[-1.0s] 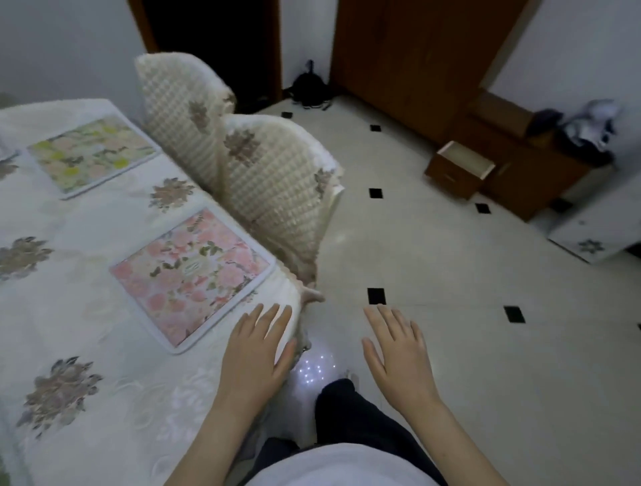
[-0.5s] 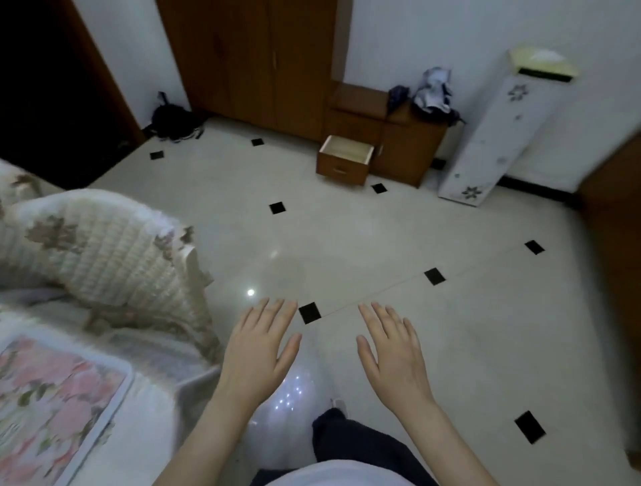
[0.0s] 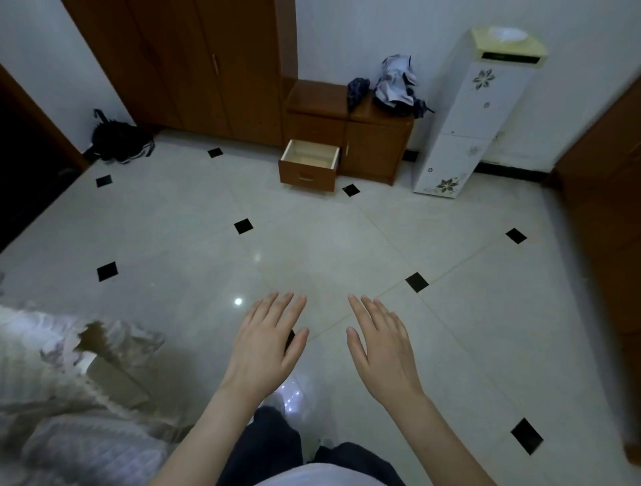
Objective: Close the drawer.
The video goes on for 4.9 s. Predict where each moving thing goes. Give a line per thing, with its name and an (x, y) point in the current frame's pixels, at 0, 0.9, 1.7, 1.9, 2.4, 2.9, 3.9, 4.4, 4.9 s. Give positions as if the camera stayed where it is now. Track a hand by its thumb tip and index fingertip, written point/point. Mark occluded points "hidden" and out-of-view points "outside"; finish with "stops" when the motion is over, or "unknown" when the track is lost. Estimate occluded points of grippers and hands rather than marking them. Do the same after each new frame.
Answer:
left hand: (304, 326)/(301, 299) (254, 122)/(256, 122) (281, 47)/(282, 52) (285, 59)/(287, 65) (293, 98)/(295, 100) (300, 153)/(304, 144) (300, 160)/(304, 156) (298, 142)/(299, 131) (299, 140)/(297, 127)
right hand: (352, 327)/(354, 294) (289, 133)/(294, 121) (305, 57)/(308, 52) (304, 64)/(307, 62) (309, 106)/(311, 103) (305, 152)/(305, 148) (305, 162)/(305, 158) (306, 157)/(309, 144) (307, 154)/(318, 137)

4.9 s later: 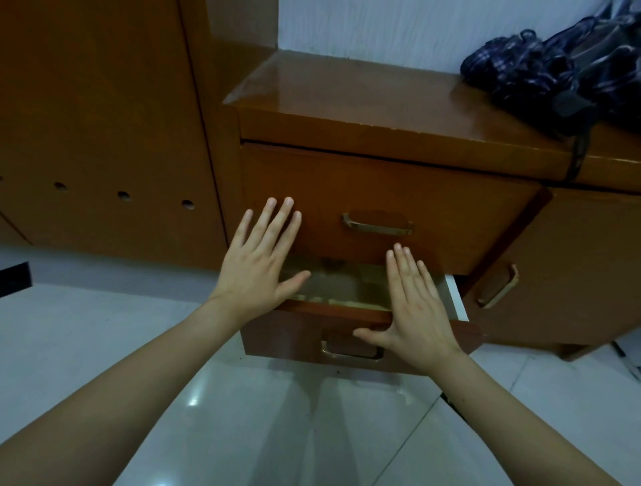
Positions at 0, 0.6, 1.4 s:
wooden drawer with white sides: (353, 321) (355, 303) (350, 291)
right hand: (351, 326)/(391, 251) (353, 297)/(406, 238) (355, 279)/(405, 241)

